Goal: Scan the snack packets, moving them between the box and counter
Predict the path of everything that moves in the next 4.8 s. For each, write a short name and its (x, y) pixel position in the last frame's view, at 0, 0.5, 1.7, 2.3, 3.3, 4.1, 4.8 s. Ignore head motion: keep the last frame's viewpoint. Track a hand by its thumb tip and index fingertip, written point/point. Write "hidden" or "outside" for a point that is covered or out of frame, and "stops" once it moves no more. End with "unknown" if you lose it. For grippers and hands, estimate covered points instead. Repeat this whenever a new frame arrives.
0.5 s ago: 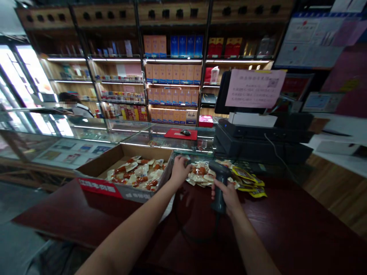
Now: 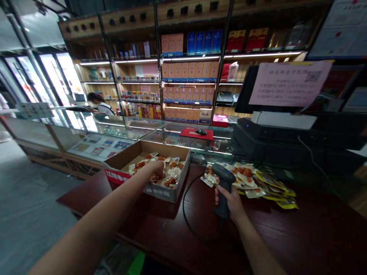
black handheld barcode scanner: (224, 184) (223, 186) (221, 188) (221, 188) (283, 195) (230, 184) (229, 188)
white and orange snack packet: hidden (159, 177) (194, 175) (194, 175) (224, 173) hidden hidden
white and orange snack packet: hidden hidden hidden hidden hidden (171, 161) (174, 150)
left hand: (162, 175)/(163, 172) (166, 176)/(163, 173) (196, 179)/(193, 173) (197, 179)/(194, 174) (229, 171)/(226, 169) (178, 161)/(174, 163) (181, 147)/(177, 151)
right hand: (216, 185)/(218, 190) (216, 187)/(218, 190) (214, 189)/(216, 193) (213, 188)/(216, 194) (272, 188)/(272, 191) (223, 184)/(224, 189) (223, 189)/(223, 194)

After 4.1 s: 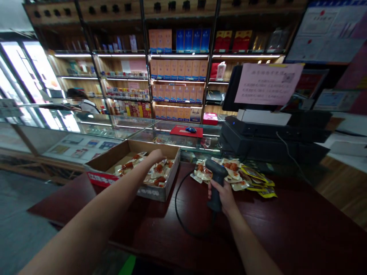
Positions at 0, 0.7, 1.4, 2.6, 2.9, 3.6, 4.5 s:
black handheld barcode scanner: (217, 179) (216, 183) (215, 184) (225, 181) (257, 183) (258, 188) (215, 185)
white and orange snack packet: (160, 160) (163, 148) (189, 177) (195, 174) (212, 163) (219, 164) hidden
left hand: (168, 159)/(164, 161) (169, 145)/(166, 149) (185, 176)/(185, 174) (188, 176)/(189, 175) (205, 166)/(205, 164) (213, 164)/(215, 163) unknown
right hand: (210, 179)/(212, 184) (210, 184)/(211, 189) (208, 185)/(210, 191) (218, 179)/(220, 182) (247, 178)/(248, 181) (247, 183)/(249, 186) (209, 185)/(210, 186)

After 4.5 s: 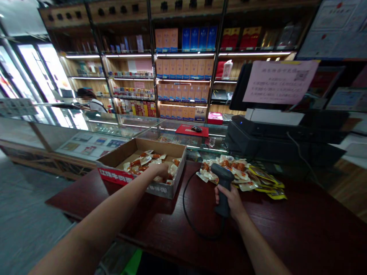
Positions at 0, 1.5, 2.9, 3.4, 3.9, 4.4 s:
black handheld barcode scanner: (223, 184) (222, 185) (296, 227) (250, 207) (218, 185) (219, 183)
white and orange snack packet: hidden (194, 172) (263, 214) (259, 212) stops
right hand: (217, 184)/(218, 186) (216, 185)/(216, 187) (282, 217)/(282, 223) (241, 204)/(241, 201) (211, 184)/(212, 188) (212, 184)/(212, 186)

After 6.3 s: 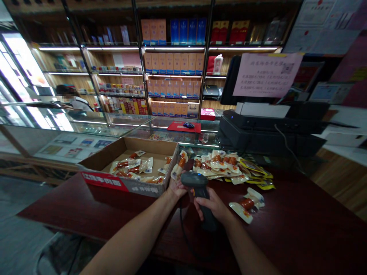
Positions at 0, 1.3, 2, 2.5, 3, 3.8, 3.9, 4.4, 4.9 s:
black handheld barcode scanner: (199, 194) (288, 221) (231, 194) (210, 179) (208, 176) (214, 179) (223, 189) (242, 246) (243, 240)
white and orange snack packet: (180, 165) (242, 191) (238, 191) stops
white and orange snack packet: hidden hidden hidden hidden (148, 159) (179, 163) (189, 182) (185, 189) (196, 192)
left hand: (182, 171)/(181, 173) (238, 186)/(235, 192) (185, 159)/(183, 158) unknown
right hand: (195, 199)/(192, 192) (273, 214)/(273, 217) (221, 192)/(223, 189) (202, 181)/(203, 184) (201, 179)/(204, 182) (208, 182)/(210, 184) (214, 191)/(215, 189) (232, 251)/(228, 233) (231, 242)/(229, 229)

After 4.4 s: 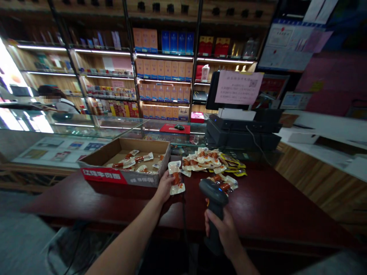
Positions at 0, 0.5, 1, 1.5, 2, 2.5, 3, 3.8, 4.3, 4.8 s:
black handheld barcode scanner: (214, 206) (215, 203) (224, 200) (257, 200) (245, 199) (200, 190) (198, 191) (201, 197) (201, 198) (225, 196)
white and orange snack packet: (176, 177) (185, 179) (188, 180) (222, 176) (216, 178) stops
white and orange snack packet: hidden hidden hidden hidden hidden (142, 159) (144, 155) (177, 178) (177, 177) (188, 179)
left hand: (177, 176)/(176, 169) (185, 184)/(183, 175) (189, 185)/(188, 176) (218, 182)/(221, 175) (201, 170)/(202, 168) (144, 158)/(144, 155) (147, 159)/(146, 156) (178, 181)/(174, 178) (178, 181)/(173, 178) (189, 181)/(185, 177)
right hand: (207, 208)/(207, 202) (207, 203)/(207, 199) (216, 199)/(217, 197) (248, 194)/(248, 195) (234, 195)/(235, 199) (192, 190)/(195, 188) (191, 190)/(193, 187) (193, 197)/(195, 195) (194, 198)/(196, 196) (216, 193)/(217, 197)

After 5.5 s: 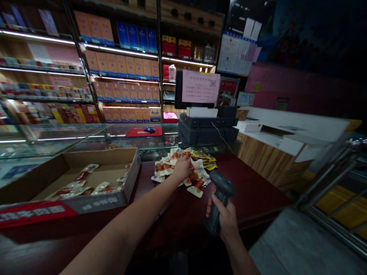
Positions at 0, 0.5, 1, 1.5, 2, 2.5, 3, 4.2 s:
black handheld barcode scanner: (221, 195) (194, 197) (161, 200) (162, 202) (160, 205) (164, 207) (171, 202) (199, 199)
white and orange snack packet: hidden hidden hidden (109, 156) (141, 167) (142, 166) (154, 169) (165, 166)
left hand: (189, 168)/(191, 166) (150, 161)/(150, 159) unknown
right hand: (210, 193)/(212, 196) (185, 197)/(188, 198) (151, 202)/(157, 198) (151, 204)/(157, 200) (149, 211)/(154, 205) (152, 213)/(158, 208) (162, 205)/(166, 201) (188, 201)/(190, 205)

